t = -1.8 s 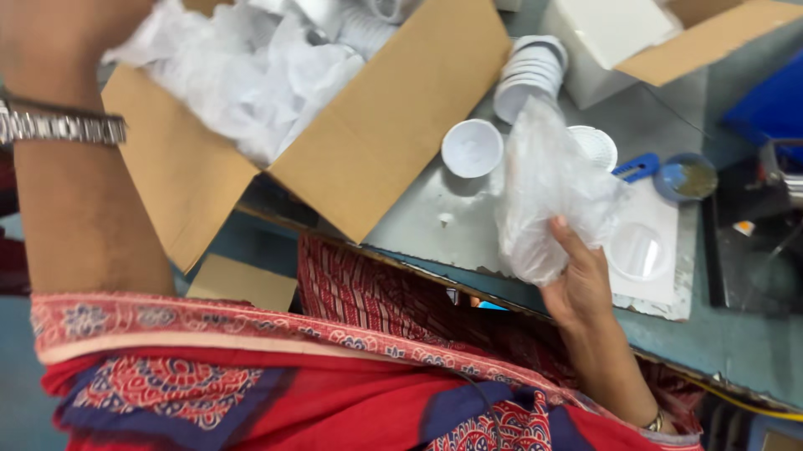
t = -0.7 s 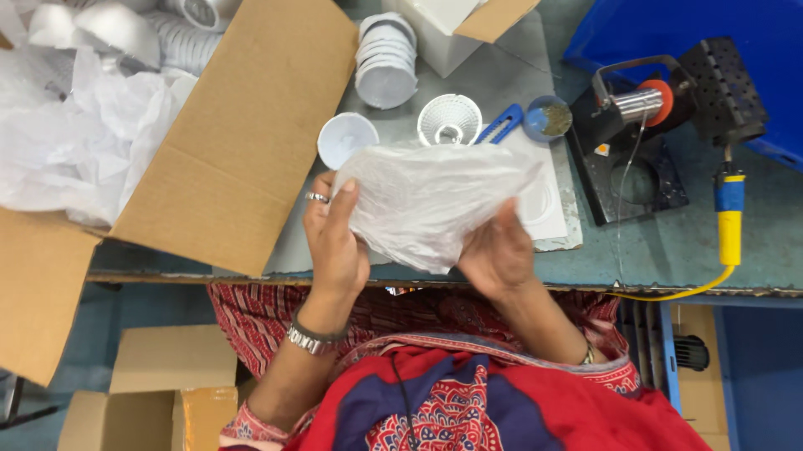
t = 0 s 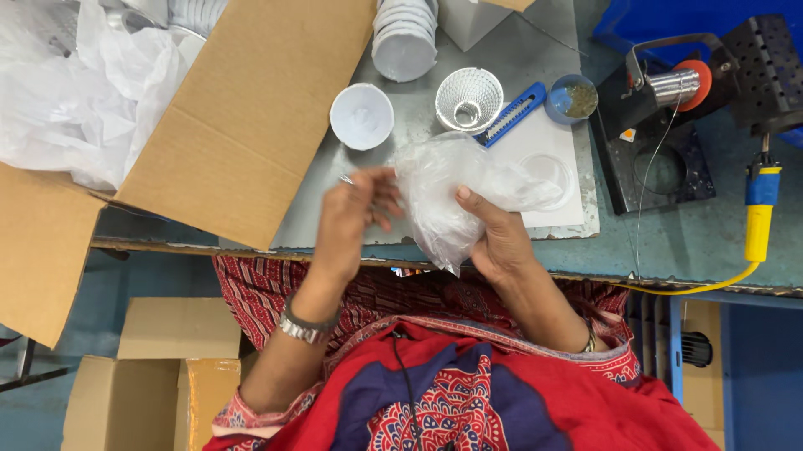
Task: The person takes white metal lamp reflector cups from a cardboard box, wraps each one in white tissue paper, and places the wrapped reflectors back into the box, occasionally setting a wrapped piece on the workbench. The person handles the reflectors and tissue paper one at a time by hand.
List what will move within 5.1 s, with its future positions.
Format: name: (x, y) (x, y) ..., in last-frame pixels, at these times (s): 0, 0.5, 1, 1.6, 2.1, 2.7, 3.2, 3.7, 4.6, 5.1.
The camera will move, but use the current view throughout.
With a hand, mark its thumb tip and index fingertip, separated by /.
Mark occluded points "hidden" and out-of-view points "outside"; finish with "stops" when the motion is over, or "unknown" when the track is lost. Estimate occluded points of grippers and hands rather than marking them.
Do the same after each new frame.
translucent plastic bag: (458, 198) (462, 199) (500, 198) (474, 242) (475, 243) (464, 225) (458, 222) (453, 231) (381, 181) (308, 166)
left hand: (370, 173)/(397, 169) (422, 170)/(417, 187) (491, 157)/(460, 164) (493, 165)/(477, 161) (506, 163)/(471, 162) (489, 166)/(455, 169) (475, 160)/(453, 168) (458, 167)/(431, 177) (362, 94)/(349, 104) (197, 43)/(208, 30)
right hand: (461, 193)/(456, 173) (463, 198)/(457, 174) (572, 176)/(486, 136) (559, 190)/(470, 153) (556, 188)/(473, 146) (545, 189)/(463, 155) (527, 187)/(456, 158) (515, 185)/(445, 163) (474, 182)/(439, 150) (451, 209)/(446, 162)

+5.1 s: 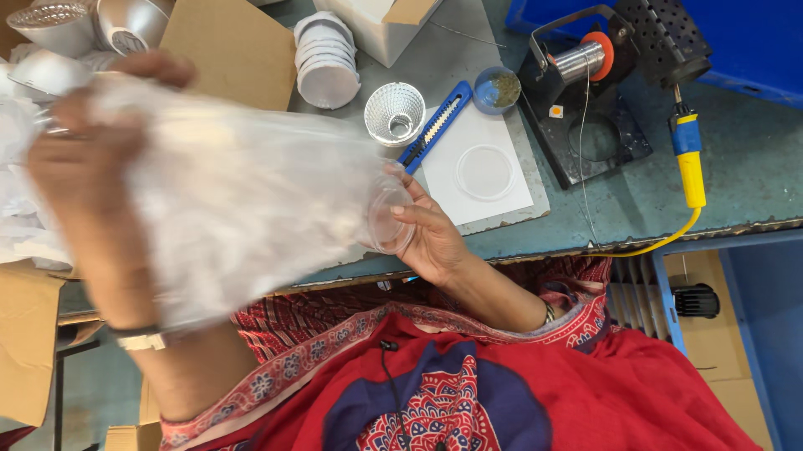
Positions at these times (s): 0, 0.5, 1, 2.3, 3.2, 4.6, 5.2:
translucent plastic bag: (245, 200) (329, 228) (389, 234) (342, 178) (298, 236) (392, 230) (408, 230)
stack of clear round lenses: (390, 215) (403, 212) (437, 218) (412, 220) (434, 204) (432, 228) (437, 226)
left hand: (103, 121)/(115, 105) (329, 231)/(297, 173) (393, 203)/(401, 197) (346, 144)/(324, 178) (134, 191)/(143, 193) (415, 147)/(403, 147) (421, 186)/(415, 181)
right hand: (397, 212)/(388, 169) (411, 209)/(404, 166) (452, 206)/(432, 162) (432, 208)/(405, 169) (450, 196)/(437, 157) (455, 199)/(414, 176) (451, 194)/(406, 183)

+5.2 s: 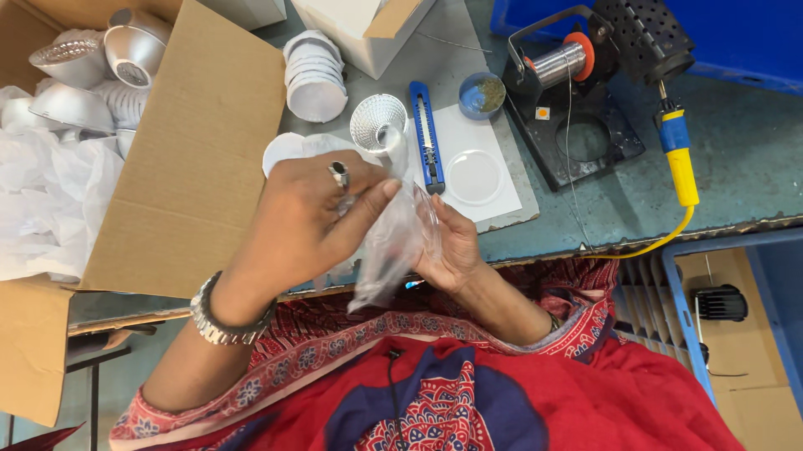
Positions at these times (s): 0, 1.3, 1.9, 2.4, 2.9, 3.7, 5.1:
translucent plastic bag: (391, 232) (104, 319) (408, 212) (374, 195) outside hidden hidden
stack of clear round lenses: (429, 228) (478, 162) stops
heap of white tissue paper: (53, 203) (53, 203) (53, 203) (53, 203) (53, 203) (11, 205) outside
left hand: (389, 187)/(385, 182) (158, 258)/(143, 263) (357, 249)/(344, 227) (348, 262)/(334, 227) outside (52, 190)/(25, 179) (70, 237)/(87, 229)
right hand: (440, 196)/(397, 186) (466, 165)/(470, 130) (397, 222)/(383, 161) (400, 191)/(373, 181) (315, 281)/(287, 252) (337, 274)/(319, 255) (99, 256)/(64, 215)

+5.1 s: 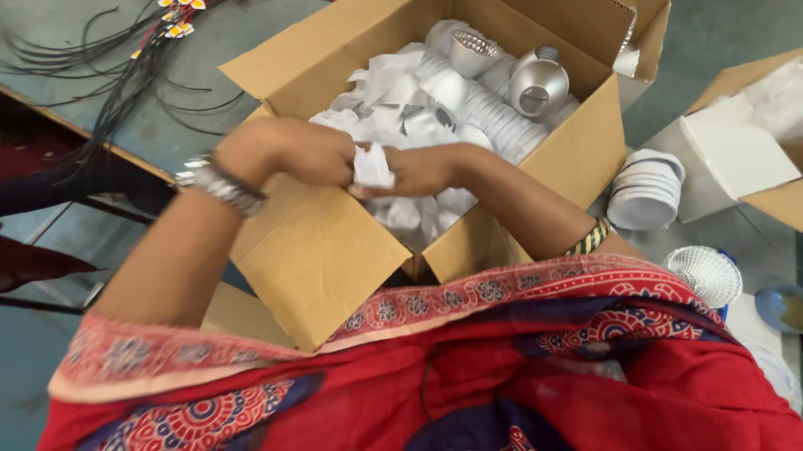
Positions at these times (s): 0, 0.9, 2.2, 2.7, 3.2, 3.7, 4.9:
large cardboard box: (433, 138) (433, 138) (433, 138) (422, 149) (402, 150) (411, 144) (416, 159)
heap of white tissue paper: (389, 157) (394, 170) (392, 175) (379, 165) (375, 224) (382, 203) (429, 221)
silver-white reflector cup: (538, 86) (538, 86) (538, 86) (538, 86) (538, 86) (538, 86) (512, 87)
left hand: (354, 182)/(358, 178) (370, 196)/(336, 187) (400, 236)/(379, 211) (392, 250)/(378, 234) (384, 257)/(372, 225) (373, 238)/(370, 205) (395, 209)/(373, 189)
right hand: (362, 212)/(349, 155) (417, 241)/(391, 221) (432, 256)/(431, 252) (416, 230)/(399, 221) (416, 248)/(396, 229) (425, 219)/(424, 212) (508, 130)/(500, 88)

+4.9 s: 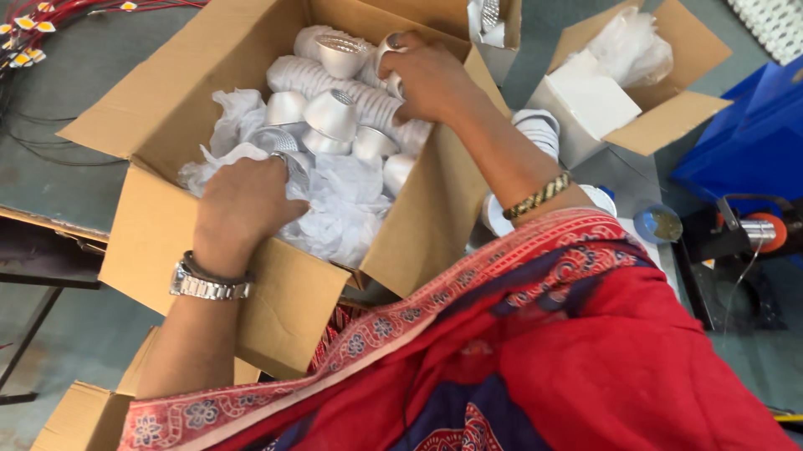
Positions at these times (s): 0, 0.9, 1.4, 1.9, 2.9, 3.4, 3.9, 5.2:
silver-white reflector cup: (395, 69) (323, 34) hidden hidden hidden hidden hidden hidden
silver-white reflector cup: (341, 55) (320, 41) hidden hidden hidden hidden hidden hidden
silver-white reflector cup: (331, 114) (331, 114) (331, 114) (331, 114) (373, 97) (391, 89) outside hidden
left hand: (302, 206)/(275, 190) (308, 212)/(289, 189) (303, 205)/(279, 187) (309, 201)/(289, 189) (300, 198)/(290, 203) (299, 195)/(288, 204) (295, 204)/(283, 200) (298, 192)/(281, 207)
right hand: (400, 110)/(382, 71) (310, 73)/(311, 14) unknown

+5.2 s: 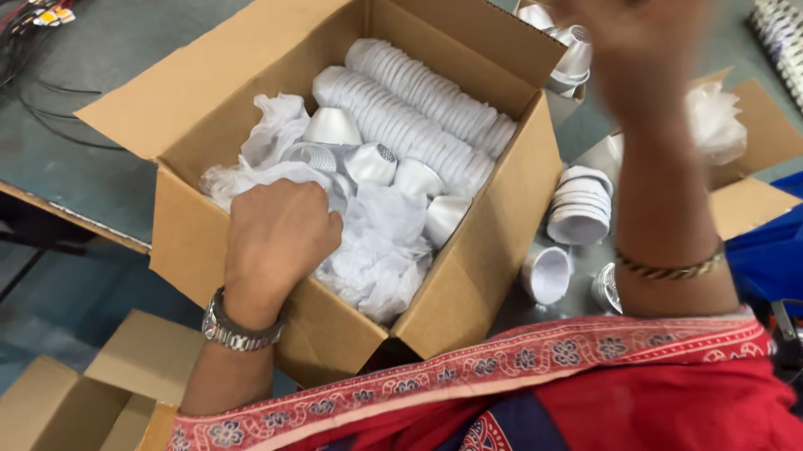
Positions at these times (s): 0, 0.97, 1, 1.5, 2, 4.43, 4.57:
silver-white reflector cup: (371, 164) (364, 126) (362, 122) (357, 108) hidden hidden hidden
silver-white reflector cup: (311, 158) (344, 179) (343, 180) (327, 178) stops
left hand: (327, 213)/(305, 226) (335, 215)/(316, 200) (336, 216)/(316, 202) (325, 218)/(313, 217) (329, 221)/(304, 225) (327, 210)/(310, 221) (323, 212)/(313, 215)
right hand: (569, 8)/outside (369, 152)/(335, 108) (368, 145)/(335, 100) (381, 182)/(341, 151) (364, 180)/(339, 141) unknown

